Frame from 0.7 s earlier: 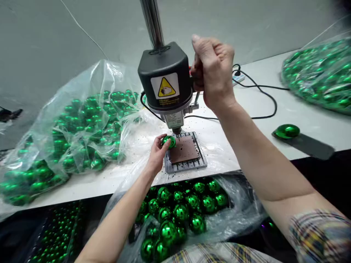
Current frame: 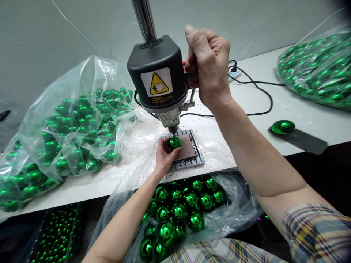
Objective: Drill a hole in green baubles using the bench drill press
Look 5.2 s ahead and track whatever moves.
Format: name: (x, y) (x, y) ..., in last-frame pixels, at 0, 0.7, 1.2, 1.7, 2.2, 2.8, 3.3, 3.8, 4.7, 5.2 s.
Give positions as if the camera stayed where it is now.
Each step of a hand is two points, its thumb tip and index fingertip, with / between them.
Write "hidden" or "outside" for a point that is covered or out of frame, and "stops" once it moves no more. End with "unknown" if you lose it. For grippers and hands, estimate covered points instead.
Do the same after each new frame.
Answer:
shiny green bauble: (175, 142) (178, 144) (178, 144) (178, 144) (174, 158) (186, 232) stops
shiny green bauble: hidden hidden hidden hidden hidden hidden (122, 132) (133, 132) (171, 144) (178, 143)
drill press lever with red knob: (194, 91) (194, 97) (194, 109) (196, 113) (192, 93) (187, 94) (188, 95) (191, 93) (193, 97) (193, 96)
left hand: (181, 148)/(171, 140) (184, 150)/(174, 141) (184, 150)/(175, 142) (184, 150)/(175, 142) (182, 165)/(175, 154) (136, 134)/(136, 132) (123, 138)/(118, 136) (131, 129)/(133, 126) (174, 145)/(167, 138) (184, 149)/(176, 139)
right hand: outside/(195, 59) (188, 36)/(205, 81) (200, 98)/(216, 124) (200, 126)/(214, 138) (181, 8)/(200, 68) (177, 33)/(195, 77) (181, 34)/(196, 77) (184, 29)/(198, 74) (189, 9)/(202, 70) (189, 18)/(203, 73)

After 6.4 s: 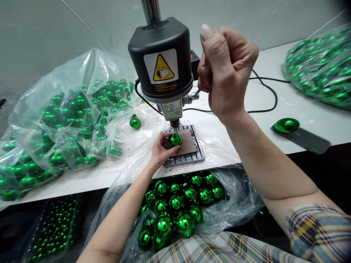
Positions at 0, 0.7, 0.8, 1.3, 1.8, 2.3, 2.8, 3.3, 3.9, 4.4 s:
shiny green bauble: (175, 140) (179, 139) (179, 139) (180, 139) (179, 138) (178, 185) stops
shiny green bauble: (135, 123) (135, 123) (135, 123) (135, 123) (135, 123) (135, 123) (134, 119) (136, 117) (161, 134) (177, 139)
drill press lever with red knob: (199, 91) (197, 92) (196, 96) (198, 101) (200, 103) (195, 84) (195, 81) (194, 80) (198, 82) (200, 82)
left hand: (181, 146)/(173, 136) (184, 143)/(177, 135) (184, 143)/(177, 135) (184, 144)/(177, 135) (185, 143)/(177, 135) (152, 141)/(152, 142) (140, 123)/(137, 120) (141, 118)/(140, 115) (162, 133)/(160, 128) (181, 144)/(175, 133)
right hand: (201, 23)/(215, 71) (202, 39)/(214, 85) (204, 55)/(218, 99) (207, 104)/(222, 125) (207, 103)/(217, 124) (188, 11)/(205, 56) outside/(205, 57) (192, 4)/(204, 56) outside/(207, 54) outside/(213, 49)

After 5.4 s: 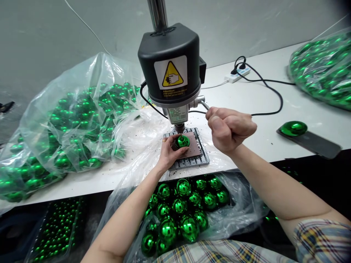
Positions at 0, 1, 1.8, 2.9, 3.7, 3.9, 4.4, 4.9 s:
shiny green bauble: (183, 142) (171, 160) hidden hidden hidden hidden hidden hidden
shiny green bauble: hidden hidden hidden hidden (165, 144) (172, 144) (179, 141) (180, 142)
drill press lever with red knob: (207, 107) (205, 86) (200, 81) hidden (206, 85) stops
left hand: (188, 147)/(180, 136) (180, 167)/(174, 154) (139, 120)/(140, 114) (142, 127)/(141, 122) (171, 145)/(166, 138) (178, 149)/(171, 137) (183, 148)/(178, 135) (183, 148)/(180, 135)
right hand: (210, 119)/(227, 136) (200, 21)/(212, 50) (193, 16)/(210, 57) (191, 17)/(208, 59) outside/(212, 51) outside/(214, 50) outside/(217, 48) outside/(218, 47)

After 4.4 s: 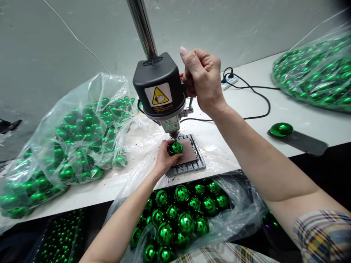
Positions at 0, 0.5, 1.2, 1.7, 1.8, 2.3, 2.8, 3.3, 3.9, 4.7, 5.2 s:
drill press lever with red knob: (191, 99) (192, 99) (190, 103) (189, 108) (189, 108) (189, 111) (190, 114) (191, 103) (192, 102) (190, 115) (192, 118)
left hand: (181, 154)/(175, 142) (180, 154)/(177, 142) (187, 153)/(178, 143) (187, 152)/(178, 144) (187, 152)/(178, 144) (187, 153)/(178, 144) (188, 153)/(178, 145) (174, 148)/(166, 142) (184, 153)/(178, 142) stops
right hand: (176, 34)/(195, 73) (176, 29)/(196, 73) (183, 32)/(196, 80) (182, 56)/(198, 94) (183, 60)/(198, 94) (186, 70)/(201, 104) (190, 87)/(204, 115) (182, 51)/(194, 78) (183, 49)/(195, 76) (193, 102)/(208, 123) (199, 127)/(214, 140)

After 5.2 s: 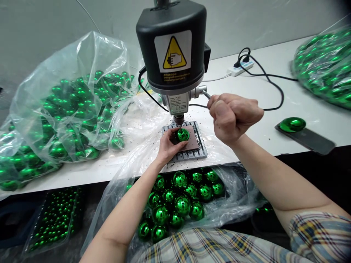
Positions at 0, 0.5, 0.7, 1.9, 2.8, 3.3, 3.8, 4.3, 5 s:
shiny green bauble: (183, 135) (181, 135) (175, 139) (162, 144) (169, 156) (167, 163) (158, 161) (157, 162) (165, 169)
drill press lever with red knob: (208, 96) (209, 80) (207, 75) (208, 76) (207, 75) (209, 75) (208, 79) stops
left hand: (188, 141)/(180, 129) (188, 142)/(179, 131) (182, 145)/(171, 135) (154, 145)/(162, 142) (177, 165)/(166, 147) (177, 174)/(160, 162) (148, 159)/(155, 157) (146, 161)/(155, 158) (173, 178)/(156, 153)
right hand: (217, 107)/(229, 126) (220, 8)/(223, 58) outside/(221, 28) outside/(217, 32) outside/(217, 33) outside/(216, 32) outside/(218, 33) outside/(217, 34) outside/(218, 34)

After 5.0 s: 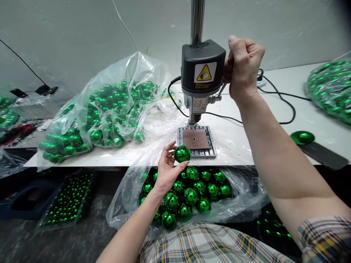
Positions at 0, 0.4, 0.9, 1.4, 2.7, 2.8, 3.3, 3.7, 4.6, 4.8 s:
shiny green bauble: (182, 154) (176, 160) (157, 176) (153, 181) hidden hidden hidden hidden hidden hidden
drill press lever with red knob: (223, 87) (222, 88) (226, 85) (230, 82) stops
clear plastic bag of green baubles: (188, 194) (188, 194) (188, 194) (188, 194) (185, 258) (185, 257) (180, 217) (182, 213) (190, 219) (198, 246)
left hand: (188, 161)/(176, 142) (184, 166)/(174, 153) (164, 182)/(154, 164) (153, 183)/(150, 168) outside outside outside outside outside outside

